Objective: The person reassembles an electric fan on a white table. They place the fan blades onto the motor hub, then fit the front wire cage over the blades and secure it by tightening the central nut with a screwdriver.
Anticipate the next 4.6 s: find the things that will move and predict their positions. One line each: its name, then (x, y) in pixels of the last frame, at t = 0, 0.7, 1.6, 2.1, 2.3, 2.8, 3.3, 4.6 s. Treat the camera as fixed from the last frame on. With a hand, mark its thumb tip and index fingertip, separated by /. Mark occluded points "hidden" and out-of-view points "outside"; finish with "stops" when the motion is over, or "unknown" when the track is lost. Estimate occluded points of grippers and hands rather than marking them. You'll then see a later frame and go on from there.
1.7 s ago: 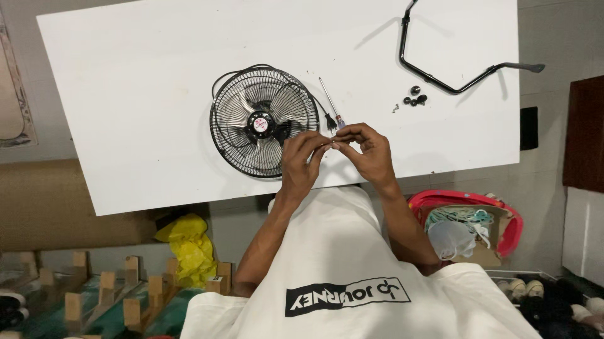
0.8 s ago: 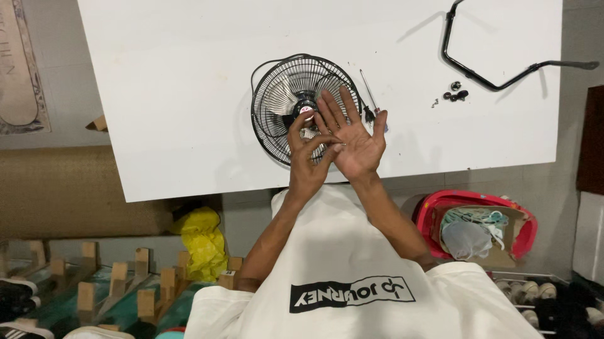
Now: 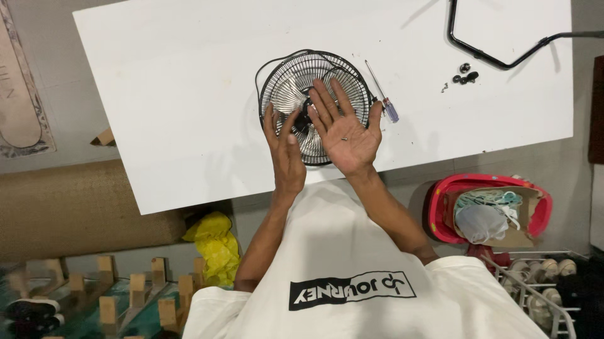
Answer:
small metal screw: (344, 139) (330, 152) (293, 148) (283, 146) (278, 135) (257, 122) hidden hidden
left hand: (289, 134)/(297, 109) (329, 158)/(325, 149) (293, 150)/(290, 149) (283, 148)/(282, 148) (268, 138)/(264, 133) (263, 123)/(264, 120) stops
right hand: (384, 100)/(332, 80) (351, 111)/(306, 102) (300, 153)/(295, 145) (288, 148)/(285, 142) (281, 138)/(279, 131) (263, 123)/(261, 119) (262, 122)/(263, 119) (265, 116)/(266, 113)

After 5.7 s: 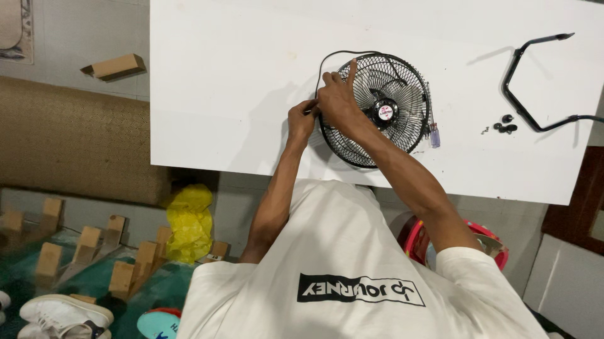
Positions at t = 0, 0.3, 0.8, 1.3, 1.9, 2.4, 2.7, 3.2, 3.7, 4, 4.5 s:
screwdriver with purple handle: (432, 120) (432, 120) (432, 120) (432, 120) (432, 120) (432, 120) (432, 120) (432, 120) (432, 120) (432, 120) (445, 118)
right hand: (324, 105)/(326, 102) (325, 100)/(325, 98) (324, 97)/(328, 95) (329, 98)/(330, 99) (327, 100)/(332, 98) (329, 103)/(331, 99) (330, 103)/(332, 99) (327, 102)/(329, 97) (414, 73)/(414, 69) (447, 124)/(456, 119) (438, 135)/(443, 133)

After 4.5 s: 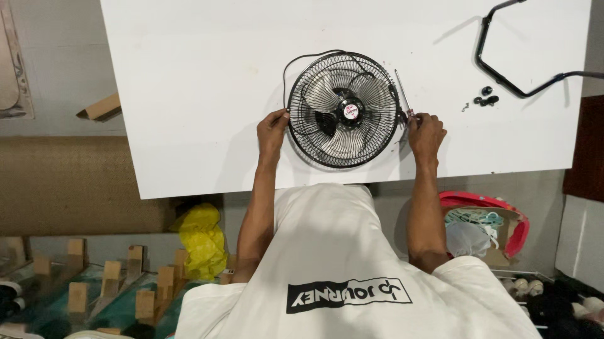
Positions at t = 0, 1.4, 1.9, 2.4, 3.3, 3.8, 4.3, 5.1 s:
screwdriver with purple handle: (408, 105) (285, 134) (285, 134) (279, 133) (276, 137) (274, 131) (273, 134) (277, 131)
right hand: (413, 120)/(417, 118) (353, 115)/(352, 107) (349, 113)/(347, 105) (343, 108)/(341, 101) (336, 107)/(324, 104) (312, 107)/(312, 100) (301, 116)/(337, 113) (309, 112)/(318, 107)

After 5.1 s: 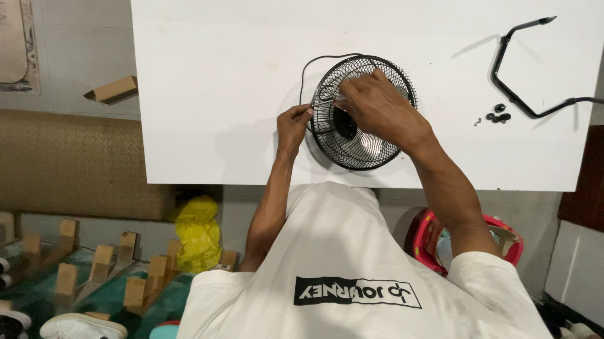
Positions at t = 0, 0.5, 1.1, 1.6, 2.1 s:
right hand: (338, 103)/(347, 99) (324, 116)/(342, 92) (335, 105)/(347, 98) (328, 107)/(354, 100) (339, 103)/(345, 99)

